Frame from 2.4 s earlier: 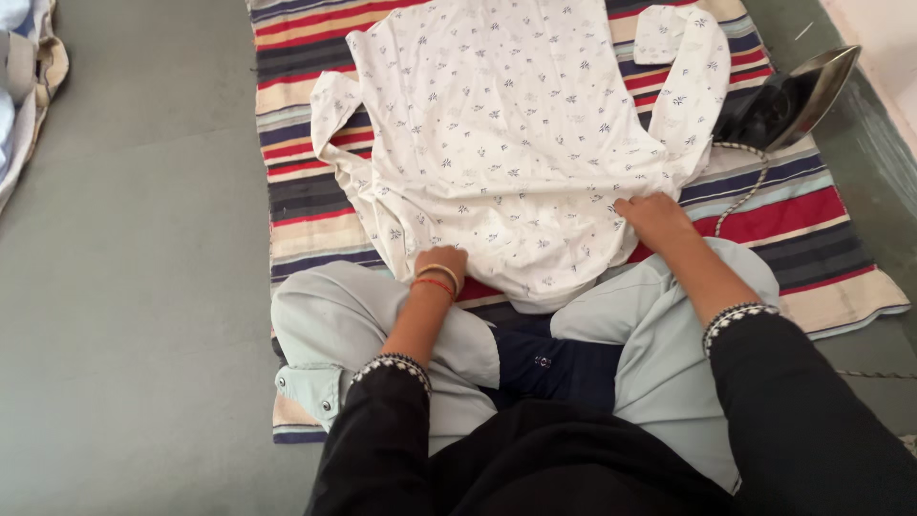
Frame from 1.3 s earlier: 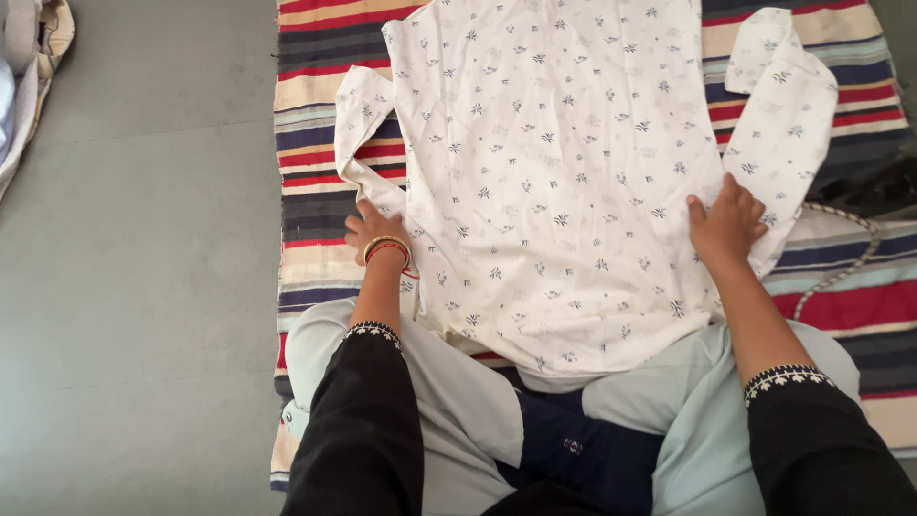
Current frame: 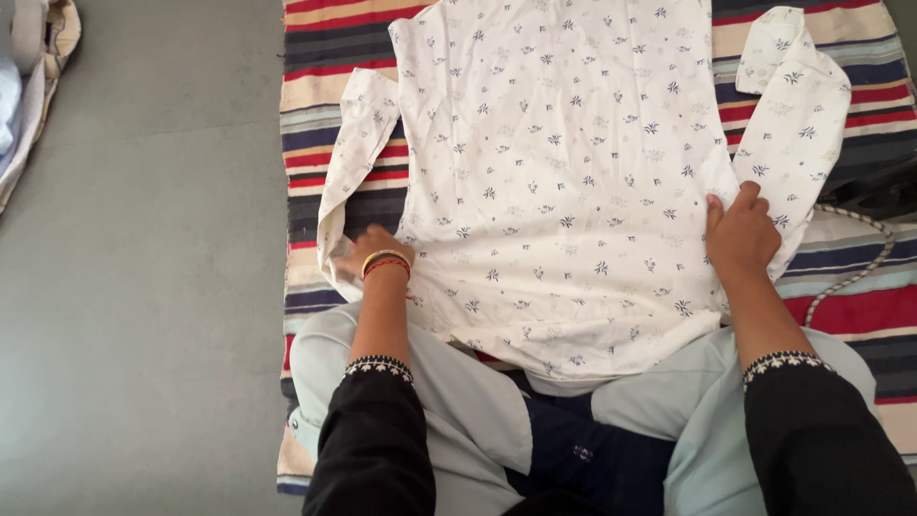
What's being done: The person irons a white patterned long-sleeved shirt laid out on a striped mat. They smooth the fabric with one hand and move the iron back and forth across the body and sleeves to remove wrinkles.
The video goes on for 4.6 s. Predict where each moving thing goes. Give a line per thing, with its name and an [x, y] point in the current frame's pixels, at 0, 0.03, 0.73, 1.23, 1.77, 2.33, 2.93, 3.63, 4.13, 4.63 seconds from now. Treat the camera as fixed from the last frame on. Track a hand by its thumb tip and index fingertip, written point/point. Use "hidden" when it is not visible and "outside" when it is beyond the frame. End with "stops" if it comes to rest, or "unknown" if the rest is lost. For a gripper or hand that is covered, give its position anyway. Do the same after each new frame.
left hand: [399, 248]/[376, 239] [403, 242]/[377, 231] [405, 188]/[396, 204] [402, 177]/[398, 192] [411, 145]/[408, 159] [420, 142]/[408, 152] [425, 118]/[416, 125] [403, 80]/[400, 93] [404, 100]/[398, 64] [503, 163]/[481, 128]
right hand: [711, 203]/[746, 194] [713, 204]/[748, 193] [595, 184]/[617, 150] [595, 186]/[618, 152] [597, 185]/[620, 151] [556, 161]/[574, 136] [448, 158]/[456, 120] [445, 160]/[455, 122] [446, 159]/[456, 121] [496, 190]/[496, 152]

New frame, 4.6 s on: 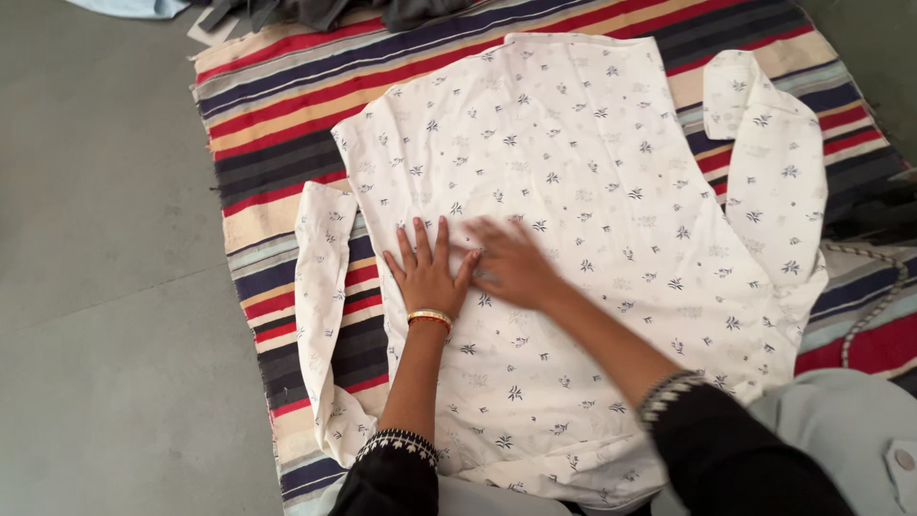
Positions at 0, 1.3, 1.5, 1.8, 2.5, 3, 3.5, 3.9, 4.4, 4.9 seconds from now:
black and steel corded iron: [877, 215] outside outside outside [856, 234] [470, 232] [405, 144] [370, 157] [362, 145] [393, 225]
left hand: [474, 252]/[442, 217] [708, 288]/[656, 239] [706, 287]/[655, 236] [707, 287]/[657, 236] [568, 271]/[542, 247] [384, 229]/[375, 209] [366, 224]/[358, 229] [357, 228]/[361, 240] [354, 231]/[356, 242] [347, 234]/[352, 243]
right hand: [472, 279]/[463, 238] [819, 225]/[870, 227] [826, 221]/[862, 223] [827, 224]/[862, 219] [783, 234]/[810, 238] [433, 235]/[452, 209] [376, 139]/[414, 125] [349, 161]/[387, 141] [332, 136]/[371, 125] [379, 231]/[416, 208]

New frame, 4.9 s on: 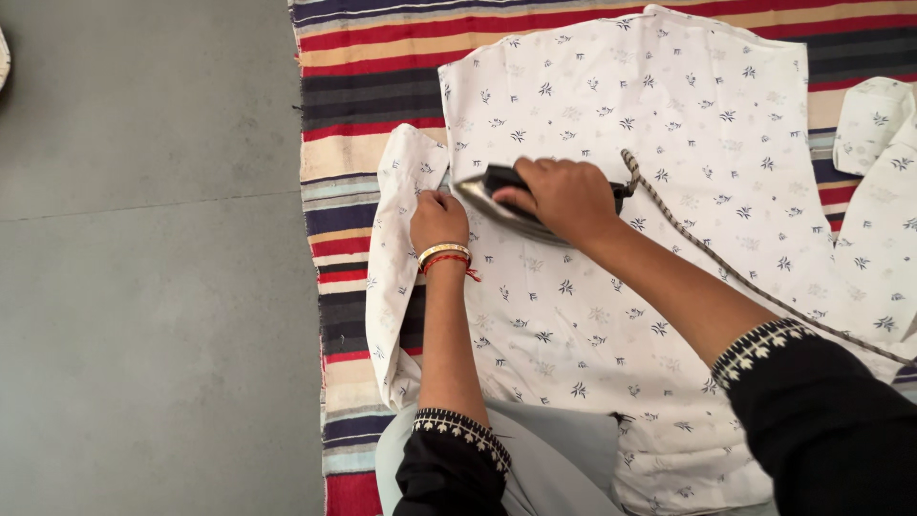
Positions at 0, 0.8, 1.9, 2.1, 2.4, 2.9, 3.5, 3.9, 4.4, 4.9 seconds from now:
black and steel corded iron: [534, 202] [544, 201] [555, 88] [555, 77] [569, 106] [571, 66] [593, 156] [656, 185] [669, 174] [714, 153]
left hand: [444, 193]/[444, 202] [446, 187]/[432, 179] [538, 182]/[503, 148] [540, 182]/[503, 147] [541, 181]/[504, 147] [540, 179]/[503, 144] [547, 171]/[492, 139] [555, 178]/[505, 141] unknown
right hand: [495, 200]/[535, 182] [501, 195]/[538, 187] [519, 47]/[556, 50] [520, 33]/[557, 42] [532, 77]/[565, 71] [537, 16]/[573, 27] [562, 139]/[595, 130] [631, 161]/[670, 160] [646, 155]/[676, 151] [699, 115]/[730, 129]

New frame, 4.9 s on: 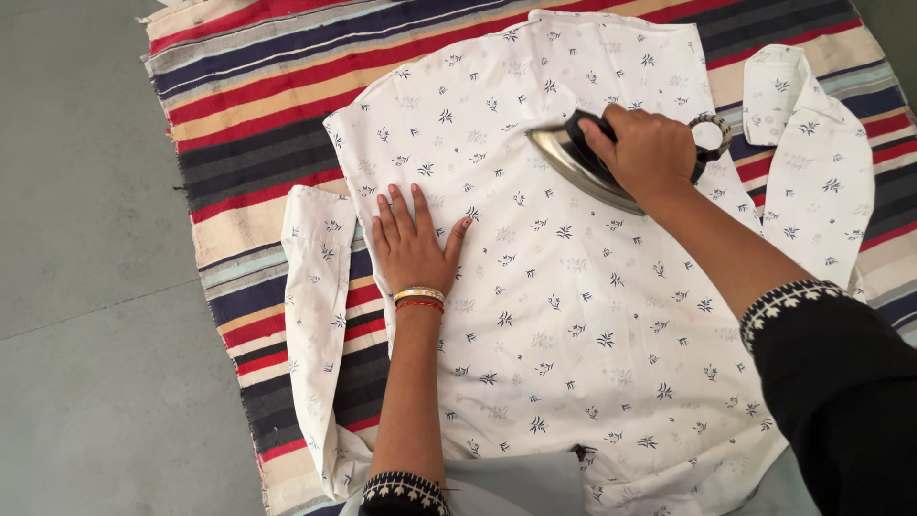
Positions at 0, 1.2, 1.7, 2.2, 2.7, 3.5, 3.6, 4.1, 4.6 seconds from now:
black and steel corded iron: [605, 161] [561, 56] [600, 71] [571, 65] [583, 57] [686, 135] [692, 129] [720, 66] [715, 141]
left hand: [467, 219]/[411, 185] [535, 169]/[481, 117] stops
right hand: [582, 126]/[615, 135] [528, 4]/[564, 8] [586, 8]/[607, 24] [547, 14]/[578, 23] [562, 3]/[591, 9] [675, 86]/[707, 97] [686, 79]/[715, 91] outside/[755, 14] [715, 86]/[744, 100]

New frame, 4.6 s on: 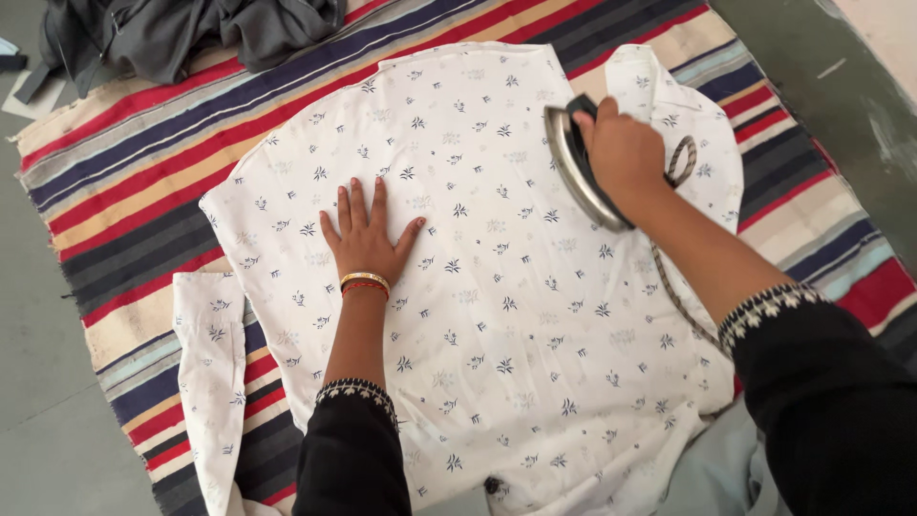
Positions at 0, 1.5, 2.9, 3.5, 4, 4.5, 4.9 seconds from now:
black and steel corded iron: [590, 163] [529, 215] [566, 212] [462, 150] [489, 223] [492, 300] [453, 242]
left hand: [421, 218]/[375, 179] [419, 220]/[375, 181] [416, 216]/[373, 176] [399, 220]/[362, 182] [371, 219]/[336, 181] [339, 246]/[318, 223] [380, 302]/[362, 287]
right hand: [576, 116]/[606, 123] [500, 194]/[531, 189] [541, 204]/[566, 191] [420, 118]/[452, 117] [451, 205]/[479, 197] [454, 306]/[481, 283] [416, 227]/[451, 216]

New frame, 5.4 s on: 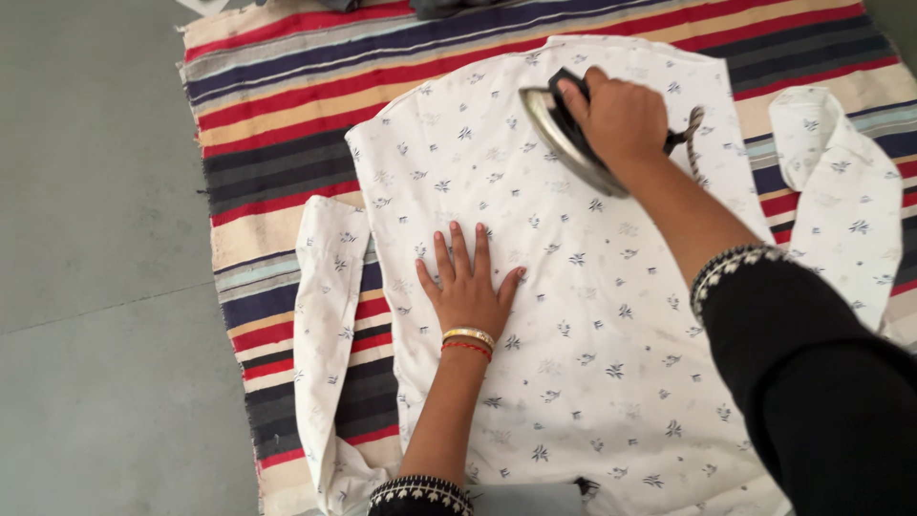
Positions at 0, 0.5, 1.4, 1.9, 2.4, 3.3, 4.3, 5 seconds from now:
black and steel corded iron: [585, 138] [581, 198] [576, 105] [576, 109] [585, 119] [599, 181] [518, 220] [447, 173]
right hand: [559, 85]/[592, 97] [559, 183]/[592, 171] [554, 50]/[590, 60] [557, 48]/[593, 56] [574, 55]/[610, 60] [588, 129]/[619, 147] [490, 185]/[526, 188] [413, 128]/[452, 132]

